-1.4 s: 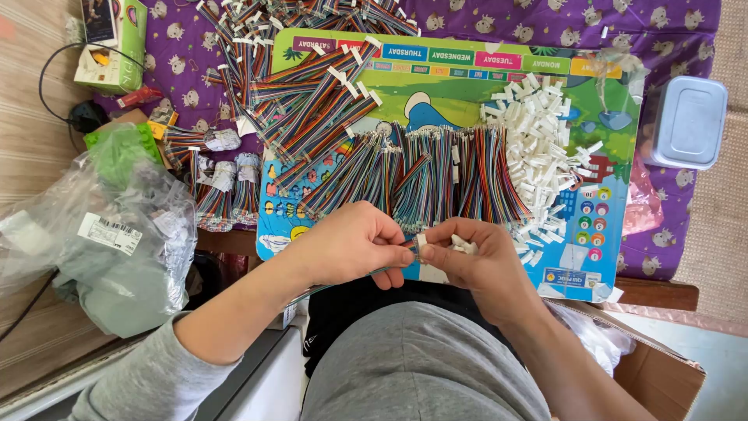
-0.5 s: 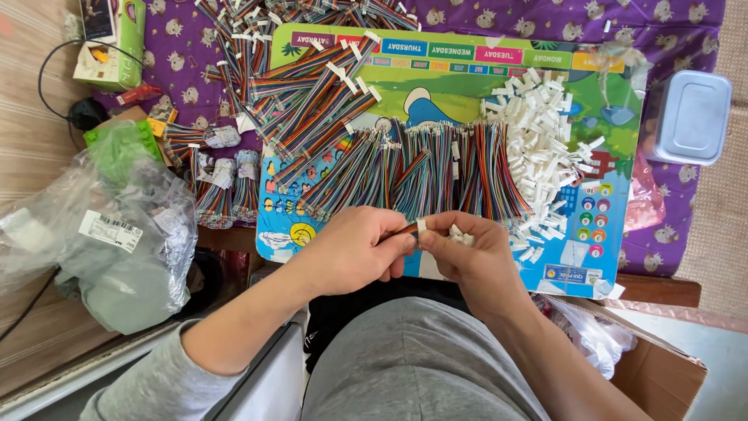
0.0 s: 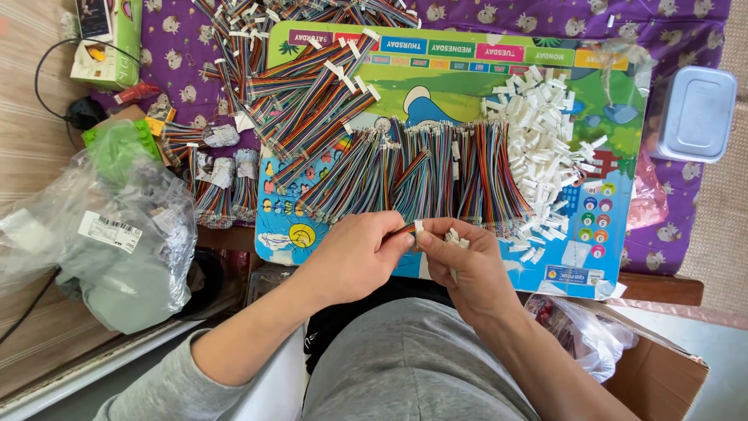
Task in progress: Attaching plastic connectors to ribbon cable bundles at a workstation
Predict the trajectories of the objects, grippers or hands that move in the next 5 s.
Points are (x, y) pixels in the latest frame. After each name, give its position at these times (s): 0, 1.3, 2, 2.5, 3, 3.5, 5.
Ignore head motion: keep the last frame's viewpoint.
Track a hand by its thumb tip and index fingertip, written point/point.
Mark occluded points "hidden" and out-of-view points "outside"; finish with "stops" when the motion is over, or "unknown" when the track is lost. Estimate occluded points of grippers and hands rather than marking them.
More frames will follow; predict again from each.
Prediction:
rainbow ribbon cable: (400, 232) (308, 114) stops
rainbow ribbon cable: hidden hidden (400, 195) (396, 196) (381, 232) (386, 283) (372, 289)
handful of white plastic connectors: (457, 240) (460, 265) (435, 287) hidden hidden hidden (454, 258)
white plastic connector: (418, 228) (352, 105) stops
left hand: (408, 233)/(393, 255) (385, 248)/(391, 198) (400, 226)/(417, 229) (418, 235)/(423, 233) (369, 164)/(386, 162) (427, 244)/(425, 253) (426, 272)/(428, 273)
right hand: (418, 235)/(416, 231) (440, 225)/(427, 246) (407, 249)/(396, 258) (403, 265)/(412, 286) (399, 296)/(407, 319) (426, 214)/(419, 225) (434, 227)/(418, 216)

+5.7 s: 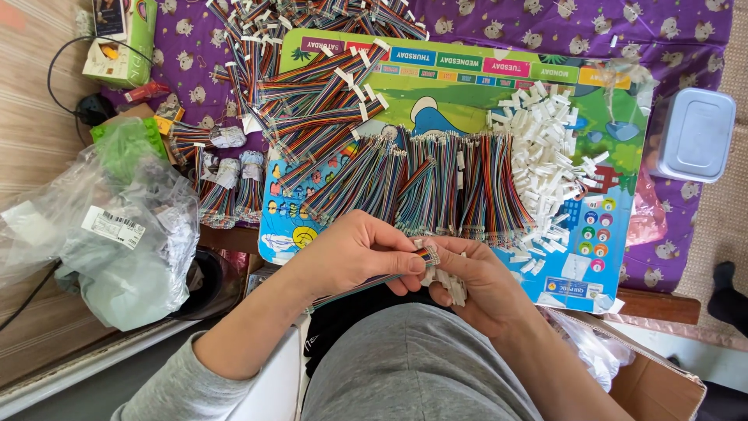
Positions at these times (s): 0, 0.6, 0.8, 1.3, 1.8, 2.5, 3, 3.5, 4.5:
rainbow ribbon cable: (365, 283) (353, 273) (353, 275) (351, 274) (350, 285) (395, 260) (387, 252) (392, 264) hidden
handful of white plastic connectors: (452, 284) (473, 279) (473, 279) (468, 258) (459, 260) (451, 260) (453, 258) (451, 260) (442, 278)
white plastic connector: (430, 251) (426, 259) (426, 259) (423, 261) (417, 256) (411, 259) (412, 250) (411, 257) hidden
left hand: (425, 268)/(425, 272) (412, 274)/(410, 278) (411, 276)/(410, 278) (406, 271)/(410, 275) (403, 271)/(406, 280) (397, 266)/(395, 288) (396, 260)/(385, 282) (391, 258)/(393, 287) (378, 229)/(368, 221)
right hand: (427, 244)/(410, 248) (436, 261)/(421, 246) (435, 264)/(423, 249) (427, 269)/(421, 254) (416, 261)/(418, 253) (408, 265)/(412, 260) (412, 256)/(414, 251) (409, 262)/(411, 257) (417, 240)/(408, 247)

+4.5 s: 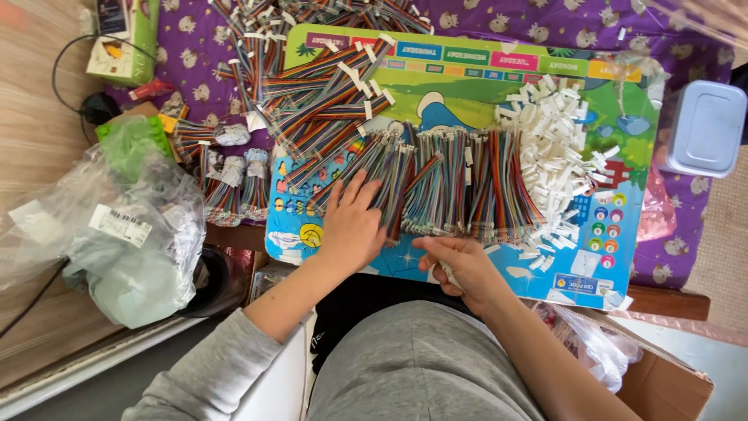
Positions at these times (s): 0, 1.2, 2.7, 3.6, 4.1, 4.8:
rainbow ribbon cable: hidden (400, 193) (418, 196) (392, 287) stops
handful of white plastic connectors: (450, 275) (428, 258) (454, 257) hidden hidden (461, 266)
left hand: (386, 226)/(375, 217) (391, 226)/(389, 226) (428, 240)/(431, 248) (435, 242)/(435, 247) (436, 245)/(435, 252) (430, 247)/(430, 252)
right hand: (425, 236)/(415, 244) (403, 214)/(394, 233) (418, 258)/(438, 280) (435, 210)/(425, 226) (433, 211)/(428, 231) (437, 216)/(428, 238)

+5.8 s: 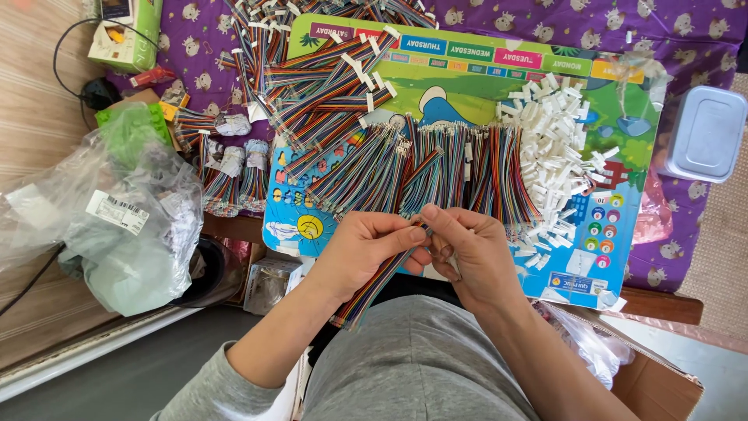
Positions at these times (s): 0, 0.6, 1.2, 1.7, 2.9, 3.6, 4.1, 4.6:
rainbow ribbon cable: (379, 277) (371, 277) (367, 270) (360, 276) (352, 269) stops
handful of white plastic connectors: hidden (456, 245) (451, 261) (462, 250) (477, 258) (468, 253) stops
white plastic connector: hidden hidden hidden (429, 242) (427, 257) (422, 257) stops
left hand: (425, 234)/(427, 244) (416, 246)/(420, 249) (417, 236)/(419, 244) (418, 255)/(419, 263) (412, 267)/(407, 278) (406, 270)/(407, 278) stops
right hand: (427, 205)/(423, 229) (447, 226)/(433, 208) (421, 228)/(412, 227) (429, 232)/(419, 234) (436, 260)/(429, 247) (429, 262)/(423, 250) stops

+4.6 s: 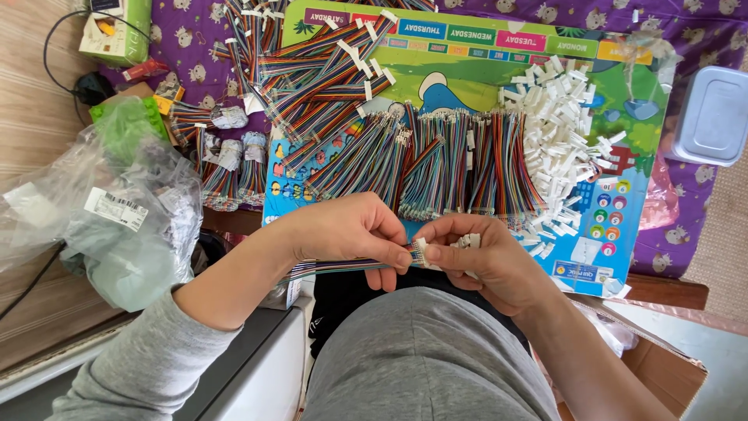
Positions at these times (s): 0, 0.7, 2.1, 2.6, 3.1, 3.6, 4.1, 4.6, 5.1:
rainbow ribbon cable: (348, 265) (353, 266) (377, 283) (374, 277) (377, 273) (356, 266) stops
handful of white plastic connectors: (467, 243) (471, 243) (466, 263) (472, 259) (478, 256) (486, 269) (484, 267) (484, 268) (486, 262)
white plastic connector: (422, 249) (427, 253) (439, 243) (434, 237) (431, 242) (435, 250) (438, 245) (437, 248) (434, 251)
left hand: (409, 264)/(410, 272) (410, 264)/(413, 269) (423, 245)/(422, 246) (420, 236)/(421, 247) (424, 263)/(425, 271) (415, 263)/(417, 268) stops
right hand: (426, 254)/(421, 242) (428, 257)/(423, 247) (441, 218)/(430, 231) (438, 216)/(429, 226) (436, 251)/(430, 240) (447, 255)/(436, 238) (447, 248)/(434, 235) (448, 250)/(439, 241) (442, 255)/(432, 244)

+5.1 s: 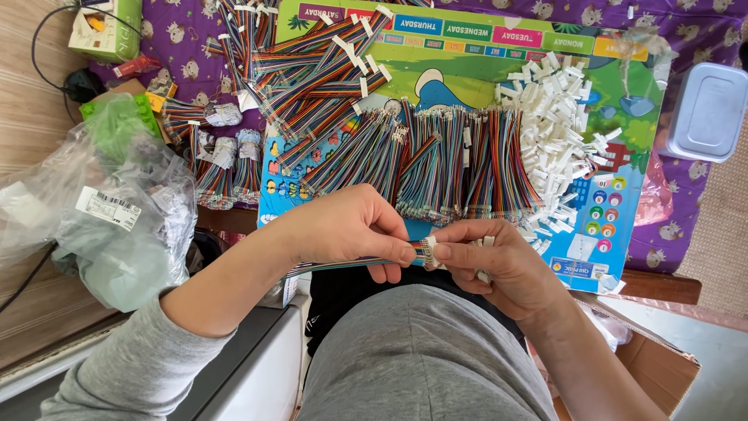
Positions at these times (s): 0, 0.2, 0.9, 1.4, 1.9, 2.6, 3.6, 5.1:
rainbow ribbon cable: (353, 262) (353, 263) (351, 264) (358, 261) (358, 261) (354, 267) (400, 250) hidden
handful of white plastic connectors: (484, 260) (483, 259) (480, 251) (488, 255) (485, 249) (479, 250) (467, 248) (483, 250)
left hand: (412, 260)/(412, 267) (410, 259)/(415, 267) (406, 265)/(408, 273) (416, 266)/(417, 274) (413, 265)/(414, 272) (411, 267)/(413, 275) (399, 253)/(399, 274) (380, 157)/(372, 159)
right hand: (439, 253)/(429, 242) (437, 253)/(428, 243) (435, 256)/(429, 246) (445, 259)/(436, 247) (439, 258)/(434, 246) (434, 259)/(431, 249) (418, 249)/(420, 241) (474, 202)/(455, 213)

